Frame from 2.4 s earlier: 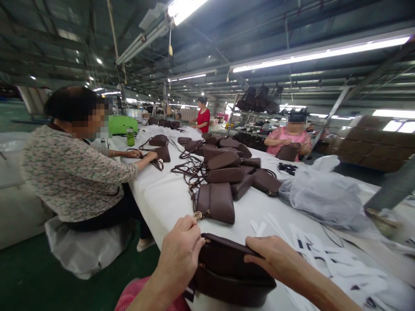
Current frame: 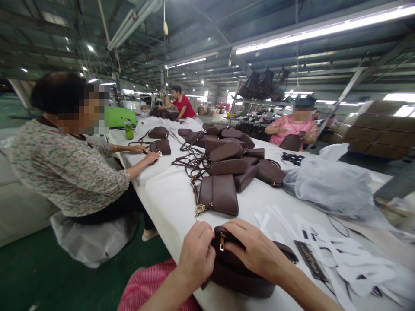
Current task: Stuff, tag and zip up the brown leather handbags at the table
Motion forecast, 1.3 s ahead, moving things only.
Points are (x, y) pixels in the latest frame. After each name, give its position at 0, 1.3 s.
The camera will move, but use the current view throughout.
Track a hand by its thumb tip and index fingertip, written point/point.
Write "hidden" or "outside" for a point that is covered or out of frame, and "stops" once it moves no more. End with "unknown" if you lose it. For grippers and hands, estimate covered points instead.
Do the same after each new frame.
left hand: (204, 247)/(215, 248) (218, 250)/(222, 247)
right hand: (228, 242)/(221, 240) (231, 240)/(231, 223)

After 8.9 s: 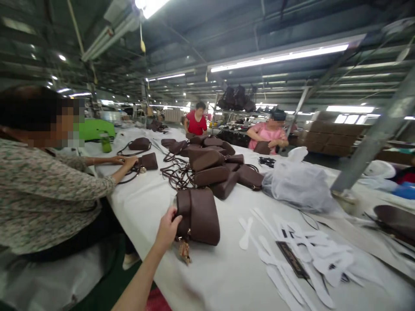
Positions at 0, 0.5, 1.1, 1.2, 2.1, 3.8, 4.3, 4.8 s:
brown leather handbag: (198, 216) (205, 229) (204, 240) (206, 243) stops
black hang tag: (292, 259) (292, 259) (283, 245) (296, 250) (243, 228) hidden hidden hidden
left hand: (181, 215)/(179, 216) (201, 220)/(202, 227) (187, 237)/(194, 223) (182, 241)/(184, 227) (222, 272)/(224, 285) (173, 225)/(174, 225) (176, 239)/(177, 220) (170, 230)/(172, 221)

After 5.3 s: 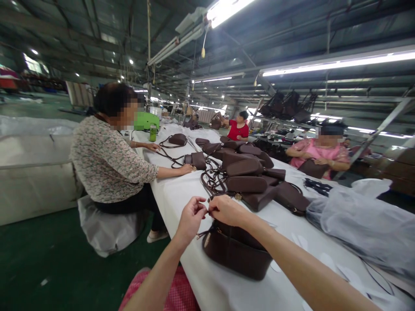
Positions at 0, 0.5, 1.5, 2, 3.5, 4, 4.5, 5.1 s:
left hand: (207, 210)/(205, 202) (209, 212)/(209, 212) (209, 211)/(207, 215) (210, 211)/(208, 216) (208, 213)/(211, 214) (208, 212)/(209, 214) (206, 210)/(204, 209) (203, 203)/(198, 207)
right hand: (213, 212)/(210, 217) (215, 212)/(211, 217) (215, 211)/(211, 216) (214, 210)/(211, 213) (216, 210)/(214, 214) (216, 210)/(214, 213) (217, 220)/(215, 218) (219, 224)/(218, 229)

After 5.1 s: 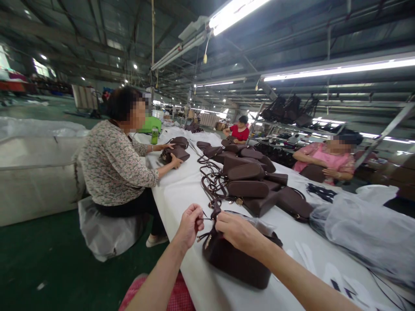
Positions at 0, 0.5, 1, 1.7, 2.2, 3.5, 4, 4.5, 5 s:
brown leather handbag: (239, 256) (239, 256) (239, 256) (239, 256) (241, 254) (254, 248) (257, 241) (254, 242) (233, 236)
black hang tag: (219, 233) (221, 201) (206, 202) (201, 209) (204, 223) hidden (203, 233) (198, 238) (185, 234)
left hand: (204, 208)/(198, 212) (196, 208)/(197, 208) (200, 211)/(198, 209) (196, 212)/(200, 212) (197, 218)/(197, 216) (232, 204)/(222, 212) (236, 211)/(235, 204) (223, 165)/(224, 170) (218, 161)/(216, 168)
right hand: (219, 230)/(219, 236) (217, 202)/(217, 203) (210, 204)/(201, 192) (210, 212)/(203, 210) (217, 219)/(215, 207) (249, 191)/(249, 191) (365, 157)/(372, 169) (340, 218)/(328, 216) (306, 213)/(306, 224)

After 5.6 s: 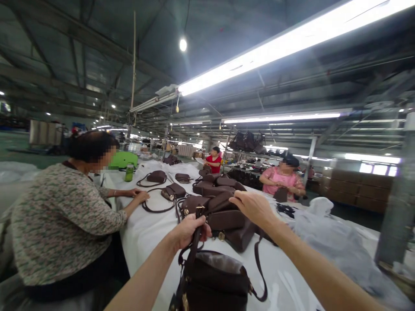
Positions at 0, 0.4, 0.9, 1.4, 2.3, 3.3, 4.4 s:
brown leather handbag: (214, 283) (217, 287) (215, 294) (221, 289) (225, 283) (224, 289) (216, 294)
black hang tag: (174, 303) (172, 306) (171, 309) outside (191, 303) (185, 309) outside
white paper strip: (276, 308) (276, 308) (276, 308) (276, 308) outside (286, 306) (262, 276)
left hand: (209, 216)/(205, 223) (210, 214)/(207, 218) (218, 213)/(212, 216) (228, 247)/(226, 237) (220, 233)/(214, 234) (217, 234)/(212, 233) (212, 232)/(209, 235)
right hand: (232, 200)/(236, 204) (213, 230)/(209, 229) (231, 224)/(234, 232) (227, 233)/(211, 217) outside outside/(284, 308) (252, 256)/(257, 275)

